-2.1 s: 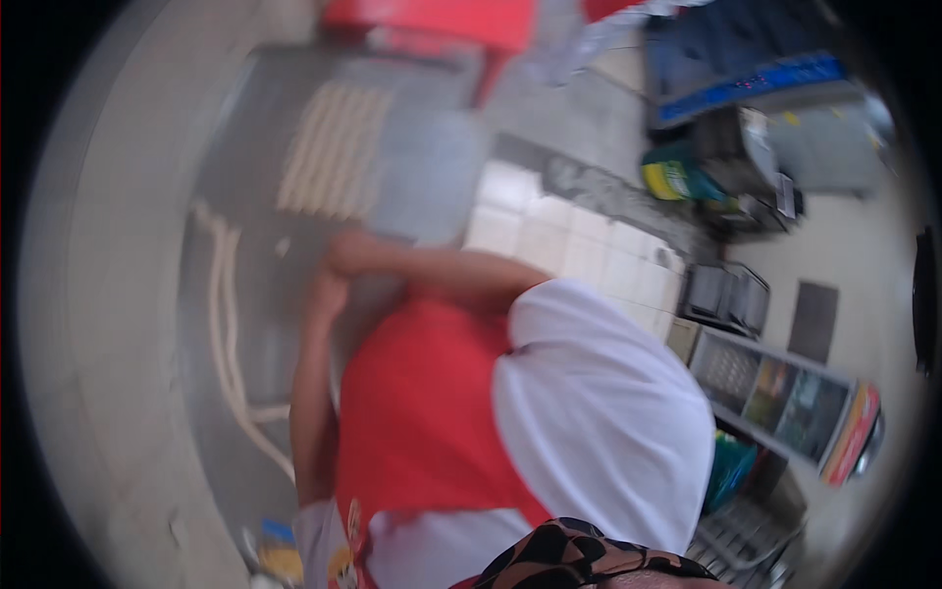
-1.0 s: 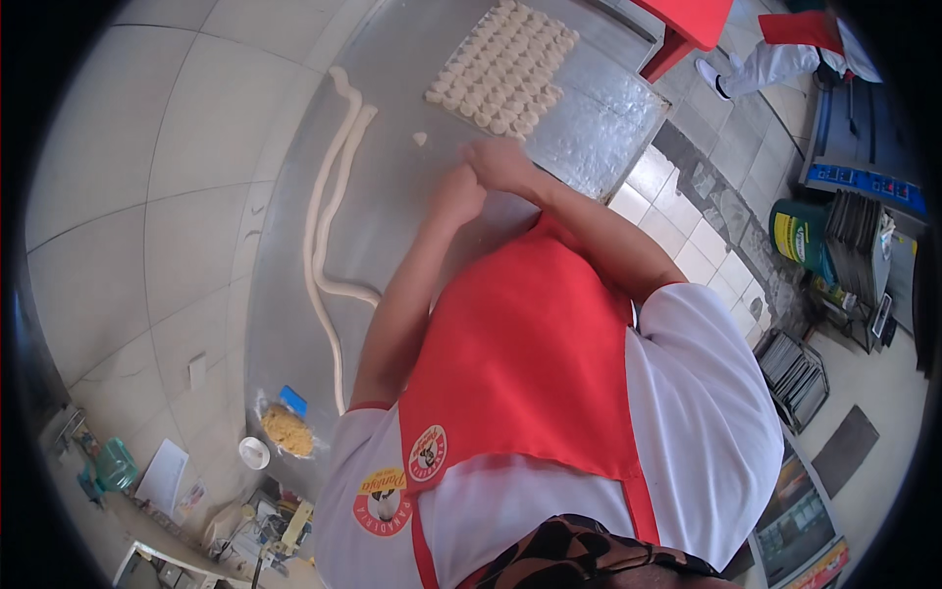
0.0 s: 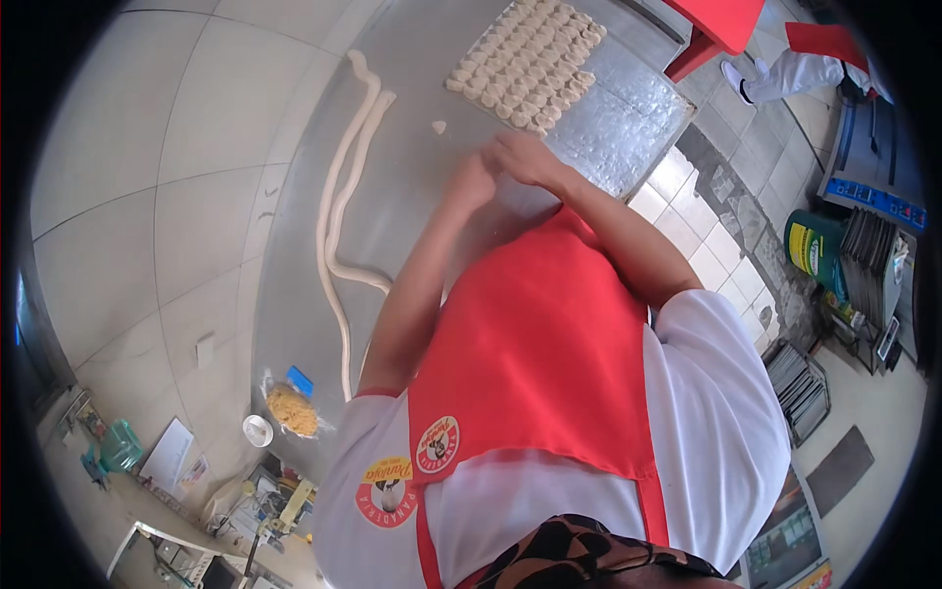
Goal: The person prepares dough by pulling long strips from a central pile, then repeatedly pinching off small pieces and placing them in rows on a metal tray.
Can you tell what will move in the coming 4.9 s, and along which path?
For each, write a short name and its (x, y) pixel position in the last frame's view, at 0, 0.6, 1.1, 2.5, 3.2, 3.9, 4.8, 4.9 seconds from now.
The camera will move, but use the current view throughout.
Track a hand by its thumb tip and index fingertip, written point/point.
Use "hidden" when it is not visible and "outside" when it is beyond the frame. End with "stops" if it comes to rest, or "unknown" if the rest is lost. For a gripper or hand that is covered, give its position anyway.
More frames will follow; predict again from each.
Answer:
metal baking tray: (571, 91) (571, 91) (571, 91) (576, 94) (545, 73) (560, 80) stops
long dough strip: (333, 250) (333, 250) (333, 250) (333, 250) (341, 273) (333, 247) (382, 317) (385, 312)
short dough strip remnant: (441, 175) (440, 176) hidden (436, 128) (449, 124) stops
left hand: (501, 166)/(496, 160) (460, 179)/(450, 180) (483, 178)/(482, 163) (430, 133)/(417, 125) (353, 306)/(349, 312) (355, 258)/(341, 267) (487, 225)/(469, 203) (504, 209)/(492, 194)
right hand: (486, 143)/(498, 153) (596, 66)/(596, 64) (481, 161)/(487, 167) (658, 111)/(678, 104) (518, 144)/(520, 125) (413, 102)/(411, 84) (481, 189)/(491, 201) (484, 197)/(495, 204)

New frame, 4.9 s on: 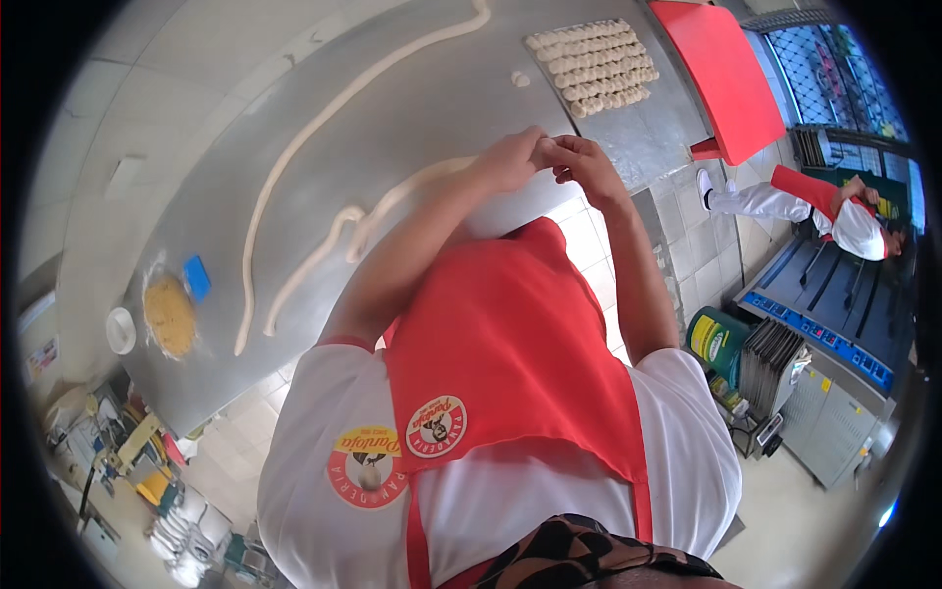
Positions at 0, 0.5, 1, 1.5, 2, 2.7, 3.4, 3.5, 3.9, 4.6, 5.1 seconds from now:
metal baking tray: (615, 103) (615, 103) (615, 103) (611, 113) (619, 123) stops
long dough strip: (400, 191) (457, 163) (511, 148) (509, 150) (444, 165) (505, 159) (488, 159) (503, 155) (418, 170) (478, 151) (373, 195)
left hand: (552, 163)/(542, 149) (556, 149)/(552, 146) (514, 112)/(504, 119) (515, 121)/(501, 130) (542, 151)/(544, 125) (516, 132)/(507, 142) (495, 134)/(485, 117) (505, 139)/(504, 117) (518, 154)/(520, 141) (495, 115)/(479, 122) (509, 142)/(510, 121)
right hand: (549, 141)/(546, 156) (570, 122)/(565, 133) (621, 108)/(609, 113) (638, 118)/(658, 118) (582, 146)/(582, 148) (550, 132)/(548, 139) (642, 111)/(645, 114) (632, 109)/(636, 112) (529, 131)/(529, 145) (665, 116)/(658, 119) (568, 120)/(567, 124)

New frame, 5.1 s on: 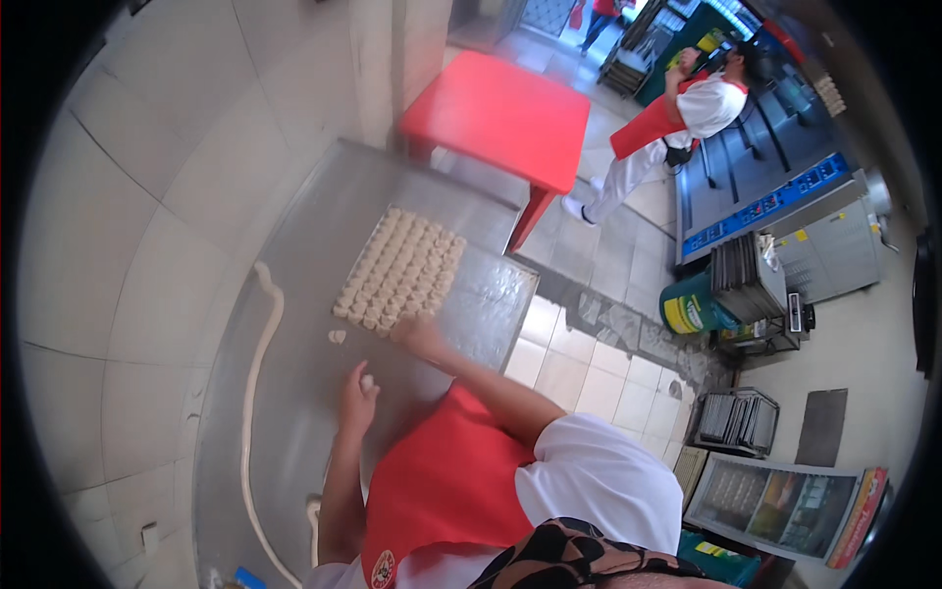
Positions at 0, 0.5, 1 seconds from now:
long dough strip: (315, 508) (315, 503) (354, 447)
left hand: (375, 388)/(364, 369) (392, 382)/(391, 376) (354, 384)/(345, 394)
right hand: (403, 327)/(407, 326) (378, 364)/(389, 365) (430, 349)/(436, 343)

